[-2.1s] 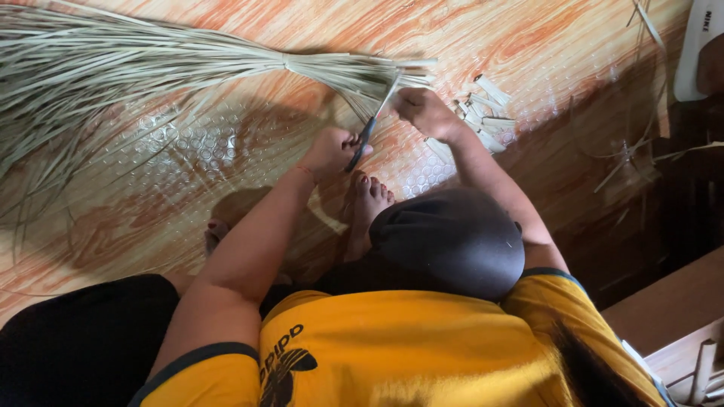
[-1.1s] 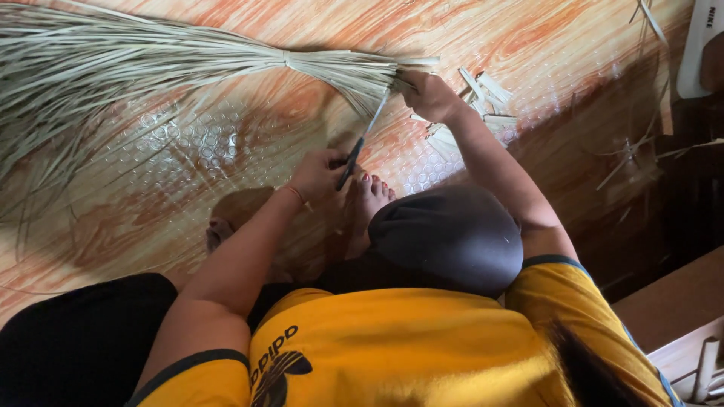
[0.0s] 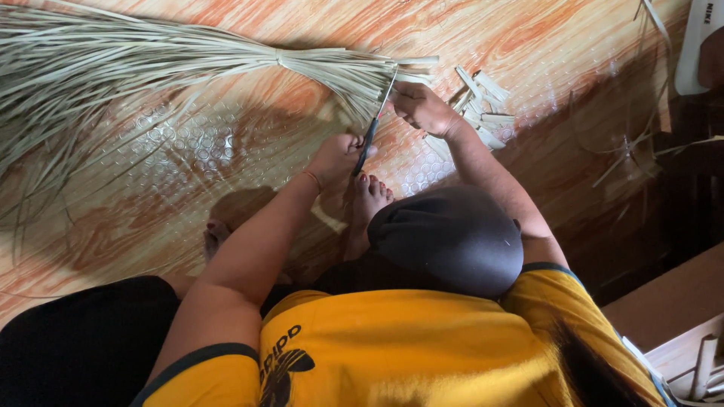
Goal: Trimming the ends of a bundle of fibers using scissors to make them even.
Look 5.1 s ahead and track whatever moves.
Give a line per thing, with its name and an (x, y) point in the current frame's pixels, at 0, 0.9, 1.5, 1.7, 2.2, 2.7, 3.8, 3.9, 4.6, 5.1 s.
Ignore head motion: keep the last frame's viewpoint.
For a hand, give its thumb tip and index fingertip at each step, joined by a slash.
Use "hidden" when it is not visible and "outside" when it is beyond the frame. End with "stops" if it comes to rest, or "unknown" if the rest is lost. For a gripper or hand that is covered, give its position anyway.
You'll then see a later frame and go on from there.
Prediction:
black-handled scissors: (372, 127) (368, 123) (350, 126) (351, 123) (357, 126) (291, 27) (375, 151) (374, 153) (376, 131) (370, 149)
left hand: (375, 152)/(359, 163) (373, 149)/(359, 158) (353, 151)/(343, 159) (352, 152)/(339, 163) (353, 152)/(341, 157) (309, 45)/(298, 34) (368, 177)/(372, 177) (370, 178)/(370, 176) (376, 152)/(373, 156) (362, 173)/(348, 183)
right hand: (391, 94)/(394, 103) (383, 102)/(384, 115) (448, 109)/(451, 108) (406, 83)/(404, 82) (398, 89)/(395, 91) (408, 85)/(405, 80) (400, 90)/(393, 100) (400, 87)/(396, 97) (395, 103)/(392, 110) (409, 92)/(406, 83)

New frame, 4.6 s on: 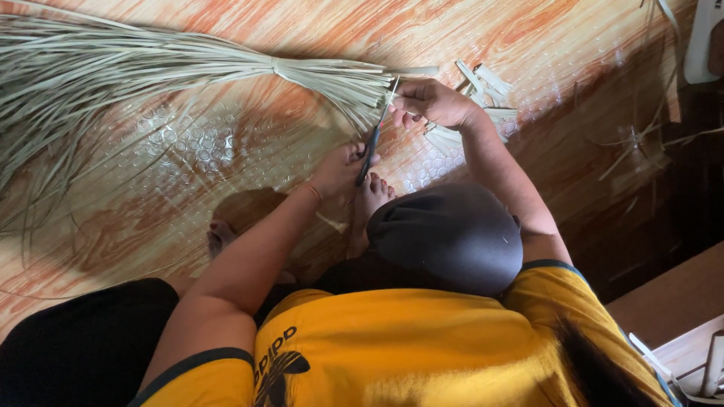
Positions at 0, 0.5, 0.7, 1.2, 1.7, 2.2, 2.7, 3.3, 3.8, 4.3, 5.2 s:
black-handled scissors: (376, 132) (370, 151) (341, 149) (285, 32) (283, 34) (282, 38) (284, 41) (283, 41) (288, 47) (354, 131) (377, 128)
left hand: (376, 154)/(373, 157) (362, 175)/(349, 185) (331, 159)/(337, 153) (300, 55)/(290, 44) (300, 57)/(289, 46) (299, 61)/(290, 54) (301, 65)/(289, 58) (300, 65)/(288, 56) (304, 72)/(292, 62) (344, 150)/(345, 147) (377, 152)/(373, 153)
right hand: (394, 104)/(391, 111) (409, 93)/(405, 83) (410, 95)/(412, 74) (413, 78)/(415, 81) (411, 83)/(409, 78) (420, 78)/(419, 73) (419, 78)/(423, 77) (424, 75)/(427, 74) (430, 61)/(414, 71) (400, 93)/(401, 94) (396, 101)/(400, 106)

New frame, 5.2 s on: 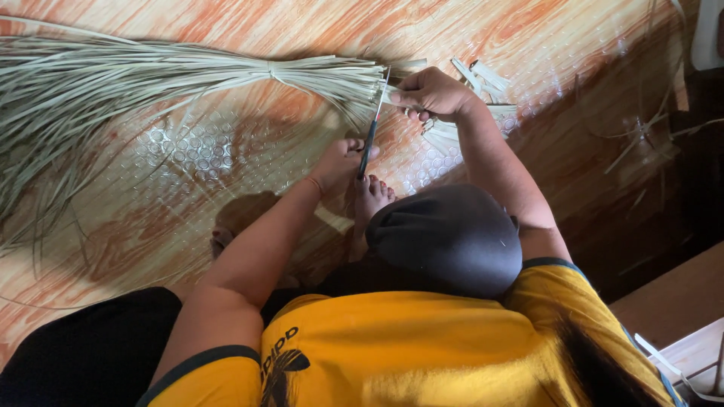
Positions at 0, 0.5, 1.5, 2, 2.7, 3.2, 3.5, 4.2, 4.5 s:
black-handled scissors: (373, 128) (372, 130) (364, 144) (346, 140) (259, 31) (262, 41) (263, 42) (209, 61) (219, 64)
tied bundle of pale green fibers: (181, 70) (182, 70) (183, 63) (178, 70) (186, 68) (188, 73) (186, 75) (139, 90) (150, 94)
left hand: (374, 152)/(371, 152) (371, 157)/(352, 169) (358, 171)/(351, 170) (339, 157)/(340, 155) (274, 55)/(259, 42) (275, 64)/(260, 47) (274, 67)/(258, 51) (226, 86)/(206, 64) (234, 87)/(215, 69)
right hand: (392, 99)/(396, 104) (390, 103)/(395, 109) (416, 122)/(420, 111) (392, 77)/(385, 66) (404, 79)/(400, 75) (406, 93)/(406, 90) (399, 94)/(397, 90) (358, 117)/(351, 115) (353, 121)/(353, 126)

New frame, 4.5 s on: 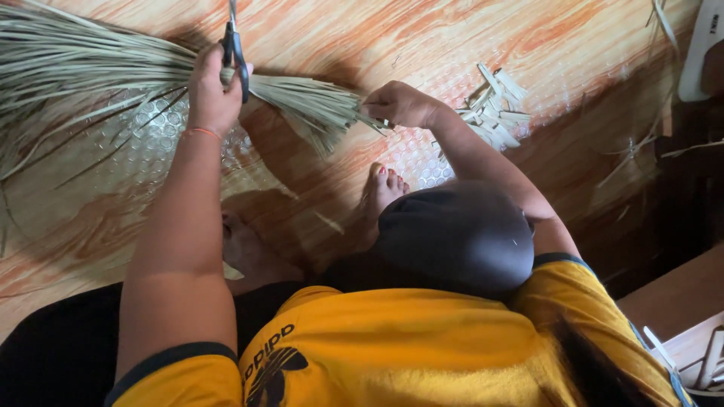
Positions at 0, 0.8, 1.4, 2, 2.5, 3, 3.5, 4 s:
black-handled scissors: (233, 41) (255, 50) (276, 52) (355, 154) (358, 144) (364, 121) stops
tied bundle of pale green fibers: (153, 66) (175, 75) (169, 66) (178, 71) (177, 70) (173, 64) (175, 63) (179, 69)
left hand: (246, 66)/(229, 46) (261, 76)/(244, 56) (283, 78)/(266, 69) (358, 175)/(352, 186) (360, 165)/(354, 176) (369, 137)/(360, 156) (365, 140)/(358, 154) (362, 150)/(363, 150)
right hand: (365, 113)/(363, 119) (385, 94)/(388, 95) (382, 97)/(384, 110) (378, 93)/(386, 110) (380, 95)/(383, 105) (380, 92)/(378, 95) (381, 92)/(372, 90) (404, 93)/(402, 94)

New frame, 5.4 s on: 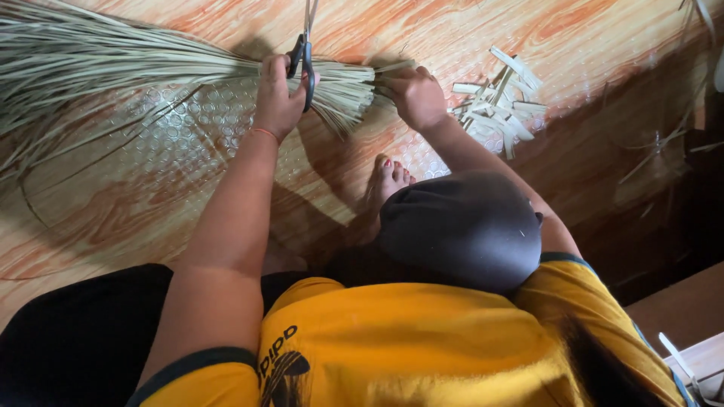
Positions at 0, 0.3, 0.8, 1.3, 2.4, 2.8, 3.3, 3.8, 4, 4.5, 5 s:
black-handled scissors: (305, 46) (301, 45) (300, 48) (308, 54) (362, 126) (362, 116) (362, 113) (358, 110) (359, 108) (349, 107) (349, 148)
left hand: (316, 75)/(293, 63) (313, 73)/(292, 66) (313, 75)/(291, 67) (314, 79)/(298, 71) (364, 152)/(357, 163) (367, 142)/(356, 153) (366, 142)/(355, 150) (360, 137)/(348, 148) (362, 135)/(357, 142) (348, 141)/(340, 136) (342, 175)/(341, 173)
right hand: (389, 90)/(381, 80) (395, 89)/(387, 76) (403, 90)/(397, 86) (386, 101)/(385, 94) (386, 88)/(382, 95) (379, 88)/(381, 100) (381, 90)/(375, 97) (379, 89)/(374, 94) (381, 91)/(375, 98) (393, 95)/(387, 82) (380, 91)/(382, 92)

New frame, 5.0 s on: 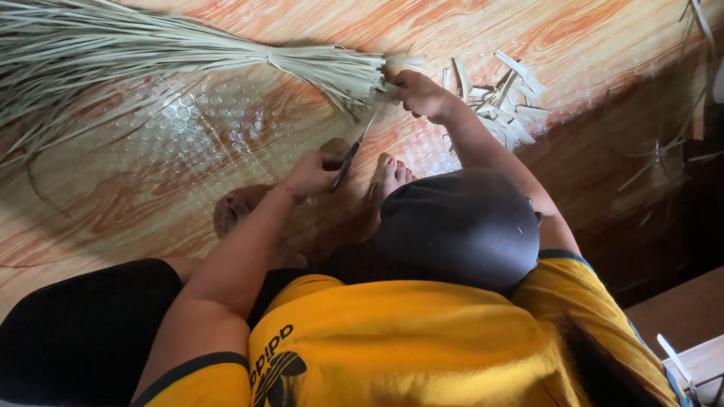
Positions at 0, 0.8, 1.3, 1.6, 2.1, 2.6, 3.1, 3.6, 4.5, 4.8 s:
black-handled scissors: (355, 147) (362, 116) (366, 119) (365, 122) (364, 148) (360, 127) (363, 110) (367, 110) (378, 173) (383, 166)
tied bundle of pale green fibers: (180, 44) (178, 45) (179, 46) (184, 49) (175, 35) (173, 40) (173, 46) (172, 44) (155, 110) (156, 89)
left hand: (348, 174)/(347, 172) (360, 141)/(360, 151) (365, 148)/(361, 152) (360, 148)/(356, 151) (358, 176)/(355, 175) (360, 154)/(357, 165) (365, 134)/(361, 145) (360, 137)/(363, 137) (379, 191)/(377, 196) (383, 186)/(381, 190)
right hand: (386, 91)/(389, 92) (379, 91)/(380, 99) (381, 91)/(378, 96) (388, 95)/(382, 99) (394, 55)/(393, 40) (384, 59)/(384, 76) (385, 69)/(382, 84) (390, 75)/(387, 83) (412, 120)/(406, 115) (405, 114)/(411, 110)

